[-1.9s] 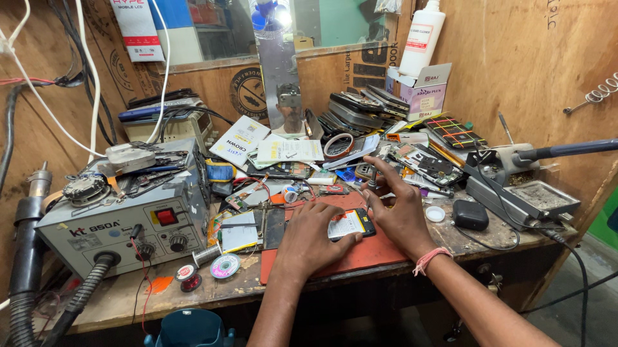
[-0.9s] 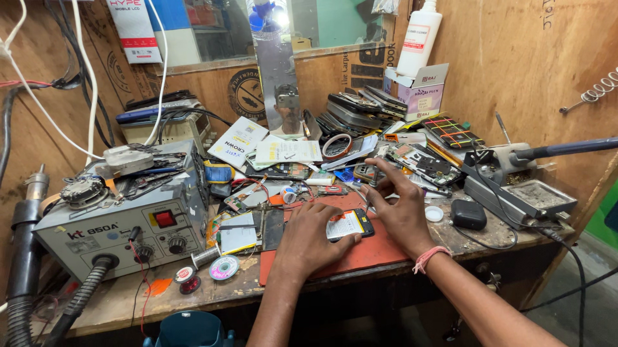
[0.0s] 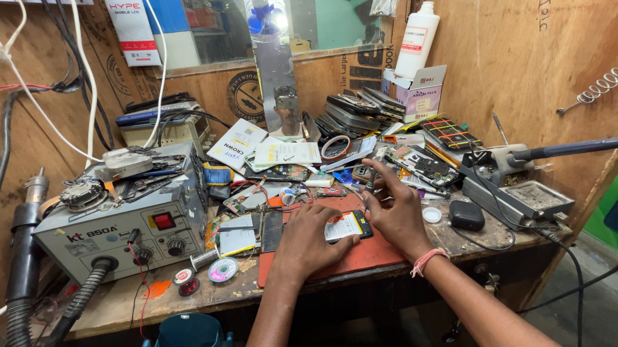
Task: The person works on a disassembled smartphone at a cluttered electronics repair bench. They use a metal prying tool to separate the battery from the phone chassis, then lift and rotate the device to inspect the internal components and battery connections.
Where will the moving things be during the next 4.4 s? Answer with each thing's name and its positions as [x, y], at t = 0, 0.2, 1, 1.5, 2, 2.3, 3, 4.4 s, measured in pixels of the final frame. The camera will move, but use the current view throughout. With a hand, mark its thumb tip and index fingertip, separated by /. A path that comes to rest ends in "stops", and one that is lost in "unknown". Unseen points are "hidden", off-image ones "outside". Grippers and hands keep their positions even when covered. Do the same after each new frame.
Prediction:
left hand: [356, 242]/[337, 215] [356, 242]/[337, 215] [255, 187]/[305, 191] [262, 185]/[307, 194] [296, 218]/[310, 195] [298, 226]/[313, 198] [301, 222]/[319, 210] [300, 226]/[313, 216]

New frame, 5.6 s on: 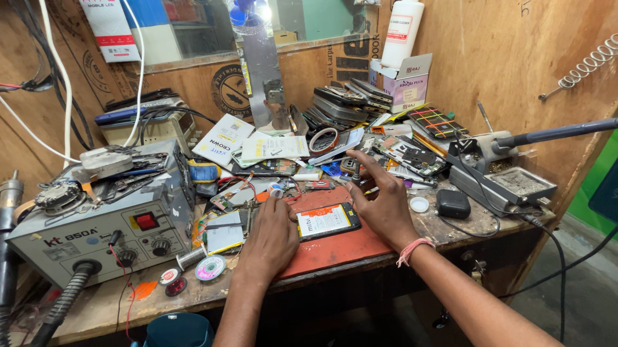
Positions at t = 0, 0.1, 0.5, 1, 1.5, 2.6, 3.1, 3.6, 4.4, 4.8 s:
left hand: [288, 220]/[287, 214] [290, 215]/[285, 212] [293, 214]/[286, 211] [292, 212]/[285, 211] [282, 218]/[287, 217] [291, 220]/[288, 215] [282, 221]/[290, 214] [288, 221]/[298, 209] stops

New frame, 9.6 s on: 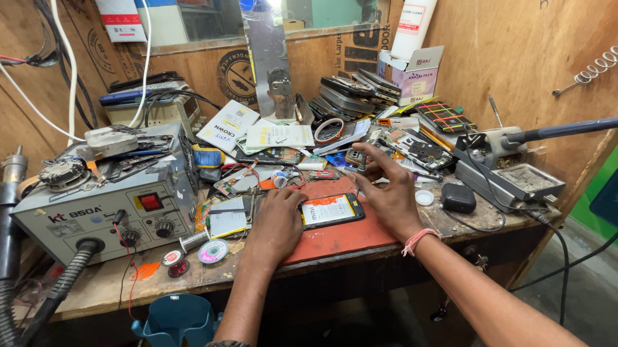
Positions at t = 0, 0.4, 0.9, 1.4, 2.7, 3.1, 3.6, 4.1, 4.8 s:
right hand: [351, 177]/[355, 143] [359, 176]/[358, 139] [366, 173]/[372, 143] [358, 179]/[359, 149] [358, 174]/[358, 146] [354, 177]/[356, 149] [358, 175]/[360, 146] [360, 173]/[365, 142] [358, 176]/[356, 142]

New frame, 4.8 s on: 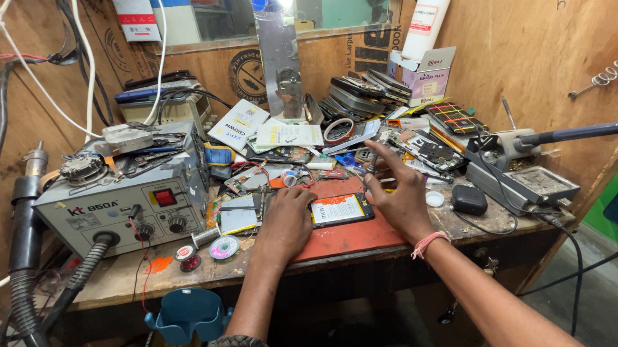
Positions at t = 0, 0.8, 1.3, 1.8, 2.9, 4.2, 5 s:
small metal precision screwdriver: [370, 171] [365, 172] [366, 173] [367, 171] [372, 168] [379, 161] [392, 159]
left hand: [305, 209]/[313, 196] [305, 208]/[311, 196] [304, 209]/[312, 196] [304, 209]/[312, 196] [303, 209]/[311, 197] [334, 232]/[315, 185] [333, 233]/[311, 169]
right hand: [369, 176]/[369, 143] [362, 176]/[358, 145] [359, 178]/[359, 146] [359, 180]/[363, 143] [368, 174]/[380, 139] [367, 170]/[385, 135] [384, 166]/[409, 135]

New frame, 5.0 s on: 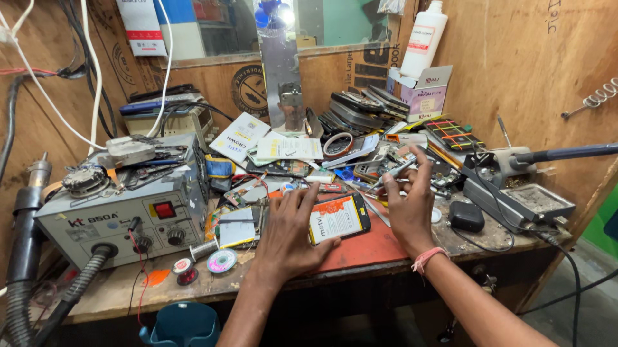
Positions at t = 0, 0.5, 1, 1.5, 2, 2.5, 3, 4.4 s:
small metal precision screwdriver: [393, 173] [379, 176] [370, 177] [359, 185] [359, 184] [363, 182] [360, 184] [352, 187]
left hand: [335, 245]/[314, 182] [335, 244]/[319, 194] [334, 244]/[317, 199] [338, 244]/[319, 198] [339, 240]/[329, 194] [340, 237]/[321, 203] [340, 241]/[317, 210] [343, 241]/[324, 215]
right hand: [385, 179]/[409, 150] [373, 181]/[388, 148] [363, 188]/[374, 152] [355, 195]/[357, 156] [355, 194]/[354, 158] [362, 190]/[364, 154] [357, 193]/[359, 156] [349, 187]/[344, 157]

